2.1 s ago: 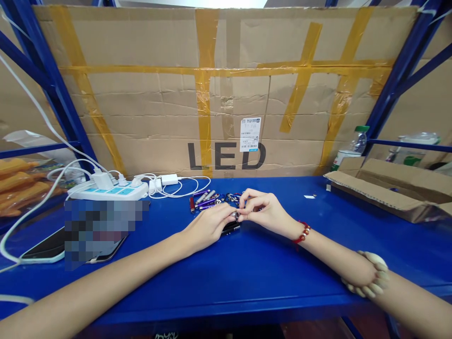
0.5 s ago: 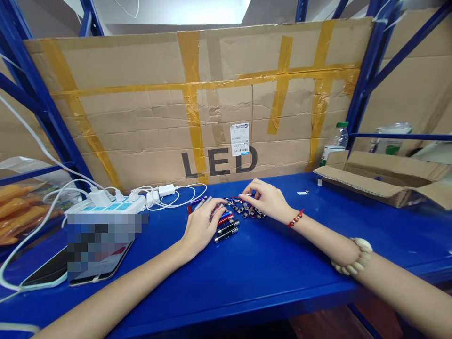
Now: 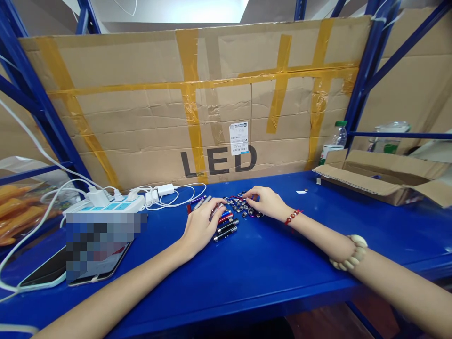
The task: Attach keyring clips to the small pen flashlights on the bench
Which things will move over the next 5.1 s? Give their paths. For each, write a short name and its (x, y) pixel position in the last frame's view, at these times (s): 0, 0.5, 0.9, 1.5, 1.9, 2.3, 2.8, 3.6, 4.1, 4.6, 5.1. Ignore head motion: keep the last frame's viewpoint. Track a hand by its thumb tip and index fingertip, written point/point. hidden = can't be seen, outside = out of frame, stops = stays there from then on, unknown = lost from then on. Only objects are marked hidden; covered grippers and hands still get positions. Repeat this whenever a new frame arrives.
left hand: (223, 207)/(227, 204) (228, 212)/(227, 207) (227, 212)/(226, 206) (227, 211)/(226, 207) (227, 213)/(227, 208) (227, 213)/(227, 208) (228, 213)/(229, 210) (229, 215)/(229, 211) stops
right hand: (248, 199)/(244, 200) (246, 206)/(241, 205) (245, 200)/(241, 197) (241, 203)/(238, 200) (243, 203)/(237, 200) (239, 204)/(236, 200) (238, 203)/(236, 203) (237, 202)/(235, 201) (240, 201)/(235, 200) (242, 201)/(242, 198) (249, 196)/(251, 191)

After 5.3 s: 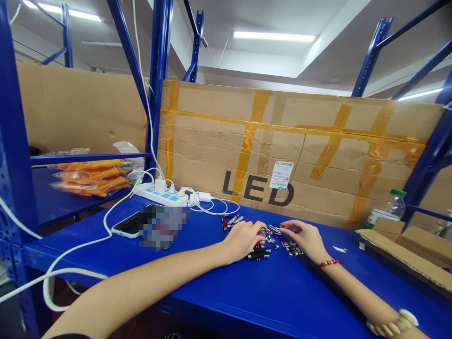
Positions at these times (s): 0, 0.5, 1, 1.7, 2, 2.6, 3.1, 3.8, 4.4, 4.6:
left hand: (265, 238)/(265, 230) (266, 235)/(267, 234) (259, 228)/(261, 228) (263, 235)/(269, 233) (260, 231)/(266, 231) (261, 232)/(266, 235) (260, 239)/(259, 242) (259, 236)/(260, 240) (261, 234)/(261, 237) (261, 233)/(263, 235)
right hand: (281, 227)/(282, 226) (266, 222)/(261, 221) (272, 227)/(266, 224) (266, 235)/(269, 230) (268, 233)/(268, 227) (268, 234)/(268, 236) (267, 237)/(269, 245) (265, 237)/(272, 243) (264, 234)/(266, 237) (265, 234)/(265, 236)

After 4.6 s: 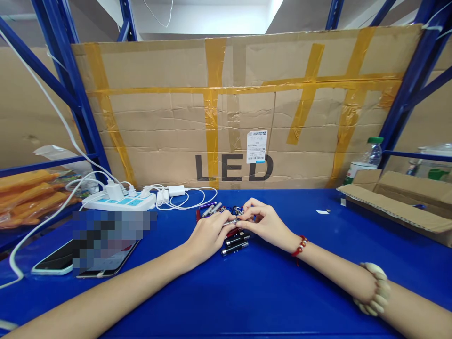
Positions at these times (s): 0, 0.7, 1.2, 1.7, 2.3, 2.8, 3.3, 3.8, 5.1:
small pen flashlight: (232, 222) (228, 217) (225, 211) (224, 211) (224, 214) (226, 217) (231, 218) (231, 216) (229, 214)
left hand: (234, 223)/(236, 224) (232, 219)/(233, 215) (226, 213)/(229, 210) (228, 214)/(228, 209) (229, 217)/(226, 212) (234, 219)/(231, 216) (232, 220)/(235, 214) stops
right hand: (236, 224)/(239, 224) (240, 209)/(237, 213) (257, 207)/(249, 202) (244, 212)/(250, 220) (307, 280)/(282, 254) (268, 254)/(257, 241) (251, 235)/(247, 231) (252, 228)/(242, 226) (243, 214)/(238, 207)

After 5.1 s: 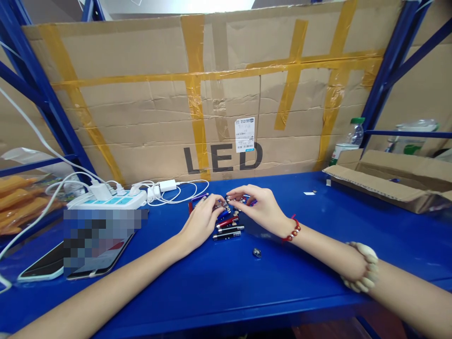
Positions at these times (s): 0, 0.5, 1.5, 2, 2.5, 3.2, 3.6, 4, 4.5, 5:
right hand: (232, 202)/(227, 195) (230, 206)/(224, 198) (236, 200)/(228, 196) (231, 208)/(226, 204) (239, 208)/(232, 209) (237, 213)/(233, 213) (235, 215)/(232, 213) (234, 215)/(232, 214) (233, 211)/(233, 210) (232, 204)/(227, 200)

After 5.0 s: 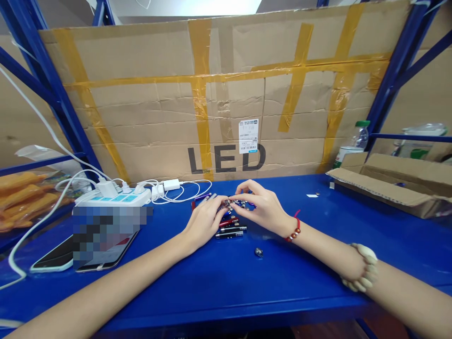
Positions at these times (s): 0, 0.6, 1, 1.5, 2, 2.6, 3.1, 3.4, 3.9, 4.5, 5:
right hand: (235, 204)/(230, 199) (236, 202)/(231, 200) (243, 208)/(231, 216) (237, 216)/(233, 215) (235, 203)/(233, 204) (233, 202)/(231, 200) (239, 223)/(241, 227) (237, 267)/(244, 263) (227, 244)/(243, 248) (227, 231)/(242, 238) (226, 231)/(242, 239)

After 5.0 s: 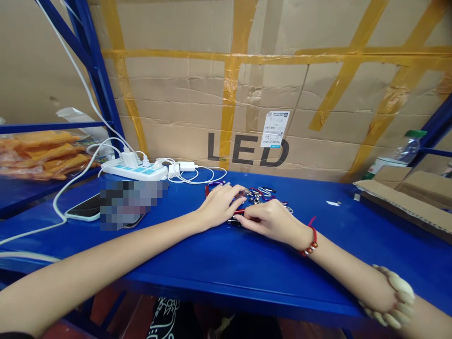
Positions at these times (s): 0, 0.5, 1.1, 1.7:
right hand: (240, 217)/(254, 228) (237, 221)/(252, 230) (251, 198)/(261, 208) (249, 195)/(256, 202)

